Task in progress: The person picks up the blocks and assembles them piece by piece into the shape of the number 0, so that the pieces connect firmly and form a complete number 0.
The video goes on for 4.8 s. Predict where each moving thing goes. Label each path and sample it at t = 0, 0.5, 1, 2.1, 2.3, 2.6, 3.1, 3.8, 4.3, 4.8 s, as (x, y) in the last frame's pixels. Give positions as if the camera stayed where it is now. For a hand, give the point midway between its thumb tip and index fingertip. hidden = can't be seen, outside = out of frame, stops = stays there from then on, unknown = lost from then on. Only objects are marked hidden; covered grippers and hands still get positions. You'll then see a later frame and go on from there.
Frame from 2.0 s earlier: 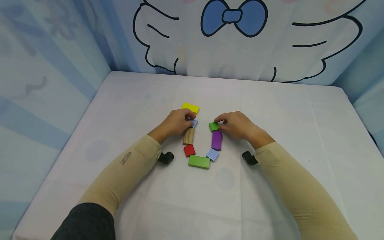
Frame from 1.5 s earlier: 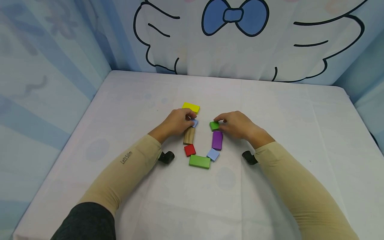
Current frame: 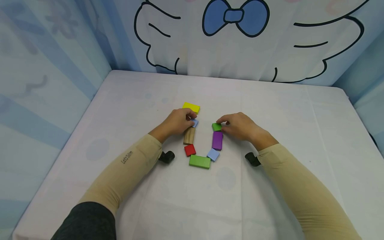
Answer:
yellow rectangular block: (191, 107) (191, 107) (191, 107) (191, 107) (191, 107) (191, 109) (192, 109) (197, 110) (204, 112) (208, 116)
left hand: (196, 121) (196, 120) (194, 115) (189, 107) (189, 107) (190, 107) (188, 108) (194, 108) (200, 110) (204, 114)
right hand: (221, 125) (222, 124) (220, 124) (218, 139) stops

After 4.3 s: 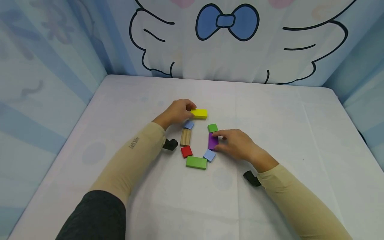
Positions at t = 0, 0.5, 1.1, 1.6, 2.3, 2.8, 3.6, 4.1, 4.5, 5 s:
yellow rectangular block: (199, 114) (203, 117) (203, 118) stops
left hand: (195, 112) (199, 116) (202, 115) (203, 116) stops

